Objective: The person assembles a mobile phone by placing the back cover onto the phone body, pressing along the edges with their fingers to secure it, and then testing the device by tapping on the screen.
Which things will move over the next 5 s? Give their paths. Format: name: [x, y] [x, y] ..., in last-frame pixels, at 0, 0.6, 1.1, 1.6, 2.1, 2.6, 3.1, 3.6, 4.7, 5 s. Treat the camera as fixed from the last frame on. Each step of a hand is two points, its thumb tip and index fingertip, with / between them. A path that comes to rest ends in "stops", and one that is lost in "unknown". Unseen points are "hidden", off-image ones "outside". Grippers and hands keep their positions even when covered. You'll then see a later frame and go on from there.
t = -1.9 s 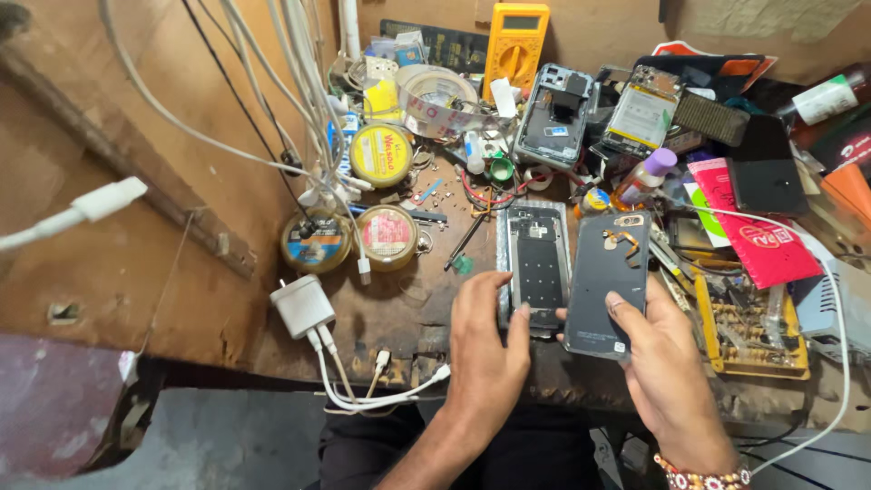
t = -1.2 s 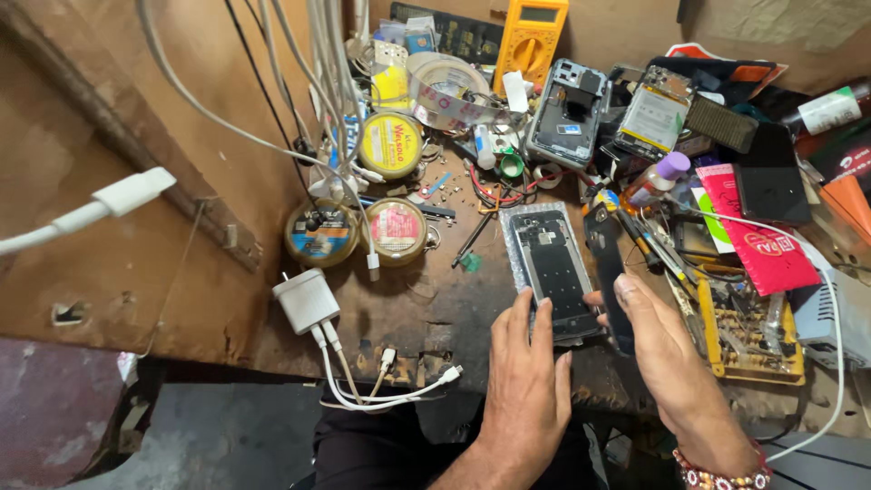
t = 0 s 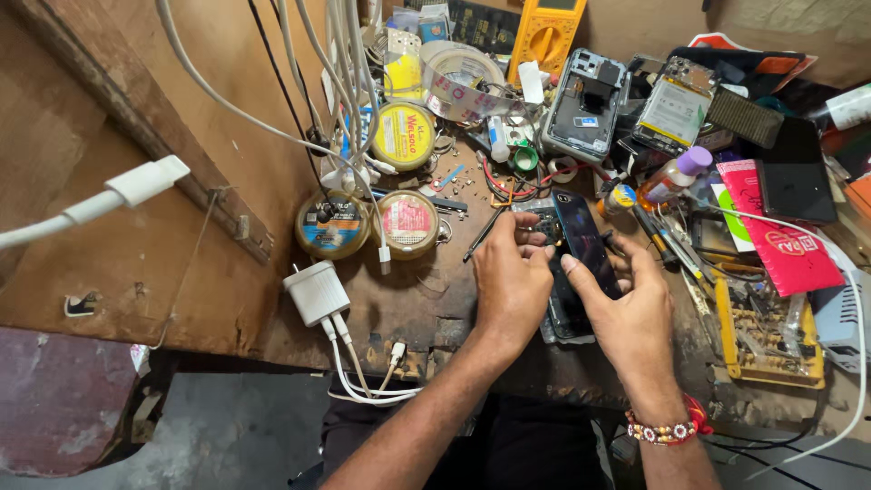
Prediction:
blue phone back cover: [585, 248] [582, 244] [574, 235] stops
left hand: [541, 249]/[532, 224] [512, 273]/[517, 254] [503, 308]/[527, 249] [515, 298]/[527, 246] [514, 300]/[532, 261] [526, 295]/[537, 271] [548, 302]/[548, 251] [553, 300]/[554, 247] [528, 303]/[536, 281] [529, 300]/[537, 275]
right hand: [570, 264]/[613, 236] [561, 266]/[633, 229] [559, 261]/[630, 217] [558, 259]/[630, 204] [561, 264]/[631, 205] [562, 264]/[629, 204] [563, 259]/[632, 206] stops

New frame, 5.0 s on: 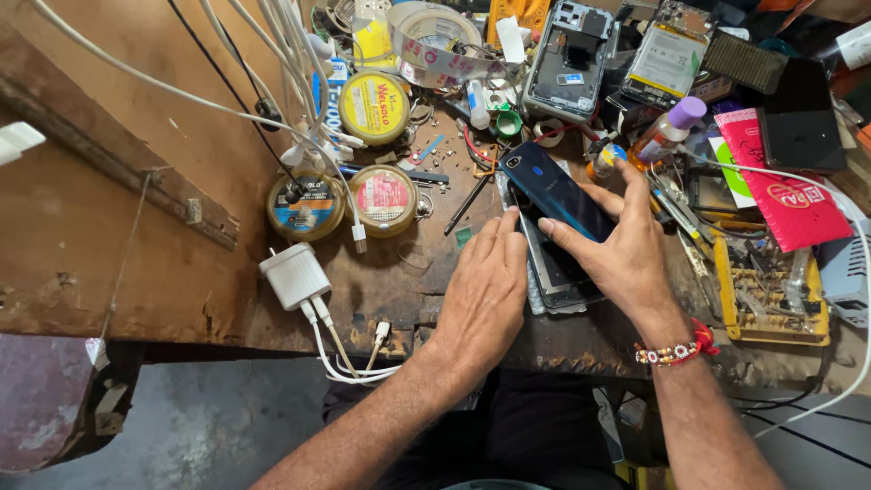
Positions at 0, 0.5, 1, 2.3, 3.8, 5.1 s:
left hand: [511, 267]/[517, 241] [516, 261]/[522, 226] [531, 268]/[530, 218] [521, 262]/[523, 236] [483, 269]/[493, 220] [507, 205]/[504, 209]
right hand: [546, 228]/[624, 159] [547, 228]/[623, 158] [546, 227]/[622, 160] [555, 216]/[600, 180] [586, 228]/[595, 206] [561, 224]/[615, 161]

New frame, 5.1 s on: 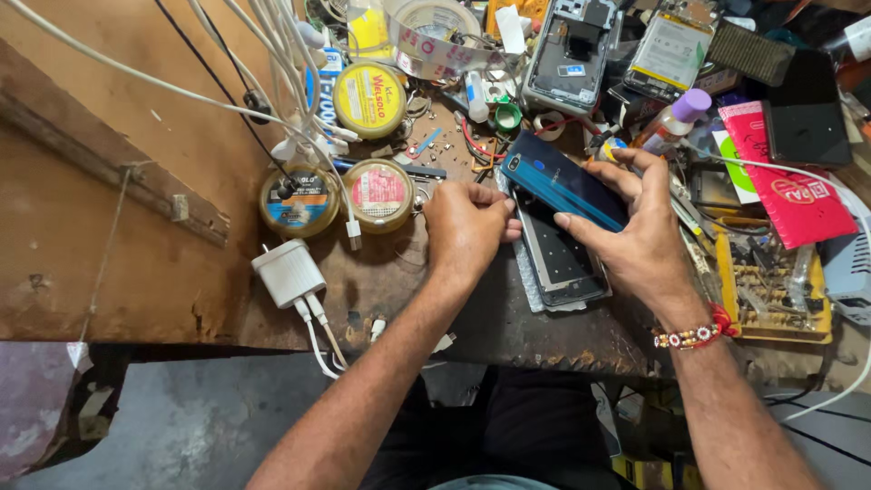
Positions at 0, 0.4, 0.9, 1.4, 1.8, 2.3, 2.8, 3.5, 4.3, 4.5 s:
right hand: [561, 222]/[617, 157] [557, 219]/[612, 155] [555, 224]/[611, 158] [556, 225]/[611, 163] [560, 225]/[616, 163] [561, 225]/[612, 166] [557, 229]/[609, 168] [558, 227]/[609, 167] [559, 237]/[568, 211] [556, 246]/[548, 218]

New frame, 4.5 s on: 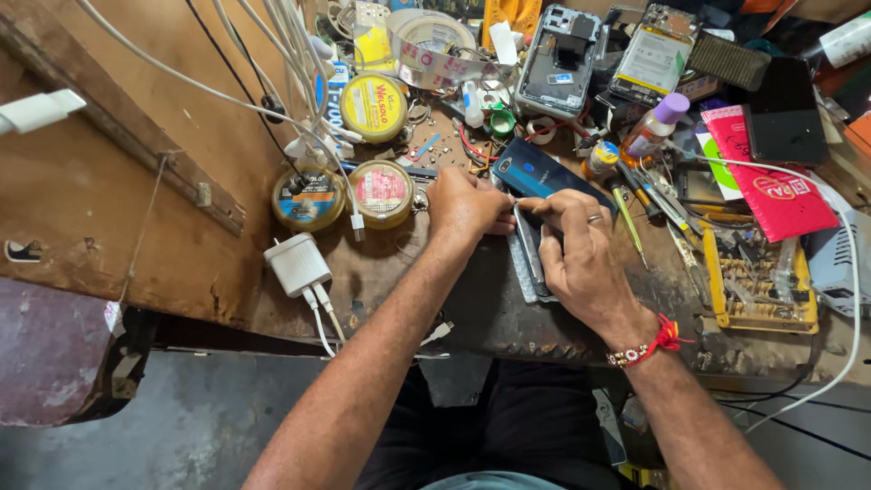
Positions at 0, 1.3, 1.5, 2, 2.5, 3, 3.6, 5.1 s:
blue phone back cover: [551, 184] [558, 161] [560, 173] [562, 168] [562, 173] [578, 183] [575, 202] [566, 192]
open black phone body: [536, 238] [536, 238] [536, 238] [536, 238] [536, 238] [536, 238] [536, 238] [542, 212]
left hand: [508, 196]/[500, 202] [505, 194]/[504, 204] [507, 193]/[502, 199] [506, 188]/[502, 195] [505, 188]/[503, 196] [505, 203]/[496, 191] [502, 207]/[500, 198] [547, 245]/[507, 163]
right hand: [549, 231]/[540, 204] [573, 202]/[585, 175] [579, 197]/[602, 172] [563, 207]/[601, 153] [559, 215]/[601, 162] [585, 208]/[594, 203] [569, 225]/[591, 227] [570, 237]/[587, 196]

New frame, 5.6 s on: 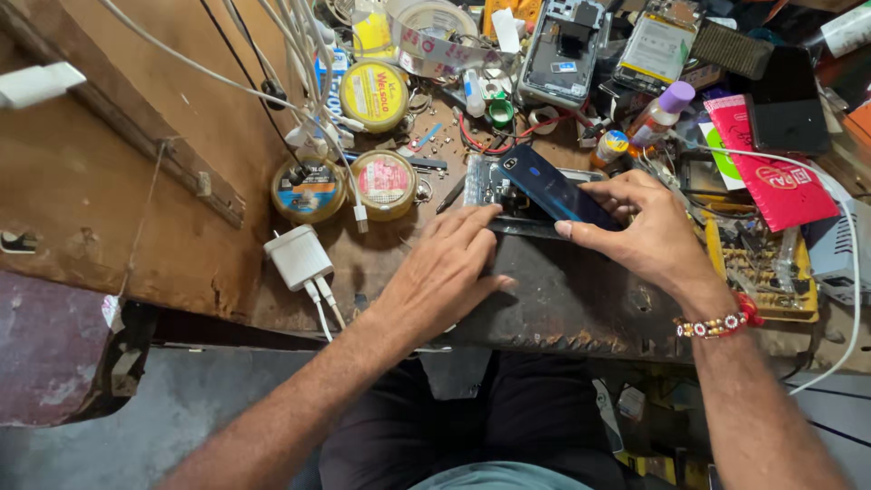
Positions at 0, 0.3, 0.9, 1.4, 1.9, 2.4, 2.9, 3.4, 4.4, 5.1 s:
blue phone back cover: [558, 191] [551, 191] [586, 170] [581, 176] [574, 187] stops
bubble wrap sheet: [525, 200] [525, 200] [545, 210] [540, 196] [533, 193] stops
left hand: [506, 286]/[485, 245] [504, 281]/[489, 244] [531, 231]/[525, 156] [532, 232]/[510, 154] [517, 284]/[500, 237] [519, 283]/[508, 234] [520, 284]/[510, 237] [520, 277]/[509, 233] [509, 247]/[505, 228] [493, 240]/[503, 218]
right hand: [564, 233]/[582, 194] [558, 233]/[572, 184] [593, 216]/[606, 177] [579, 218]/[594, 174] [569, 225]/[584, 181] [567, 229]/[586, 184] [566, 232]/[586, 186] [568, 227]/[595, 181] [544, 244]/[548, 200] [542, 248]/[535, 210]

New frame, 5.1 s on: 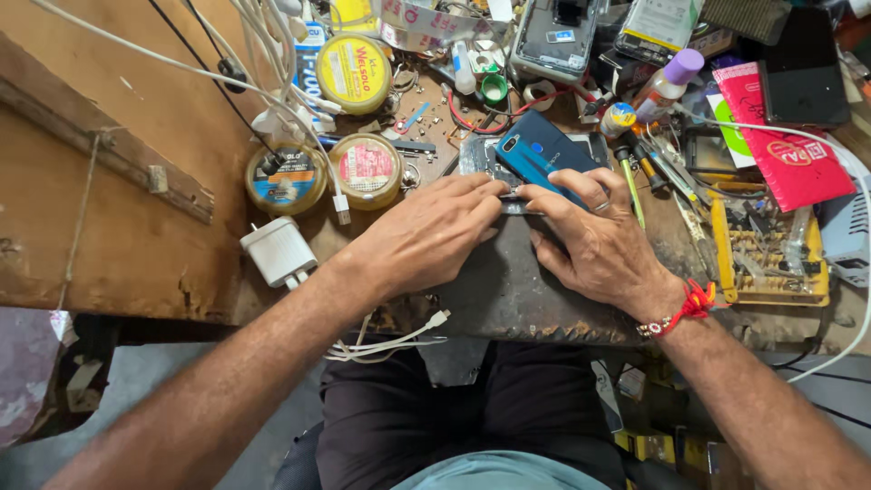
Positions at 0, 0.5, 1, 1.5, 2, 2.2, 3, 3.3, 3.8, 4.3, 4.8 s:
yellow-green precision screwdriver: [633, 189] [633, 189] [633, 189] [633, 189] [636, 189] [680, 174] [578, 204] stops
right hand: [535, 236]/[526, 195] [535, 235]/[531, 188] [540, 228]/[534, 188] [644, 191]/[653, 177] [642, 208]/[658, 208] [675, 196]/[687, 197] [541, 196]/[540, 190] stops

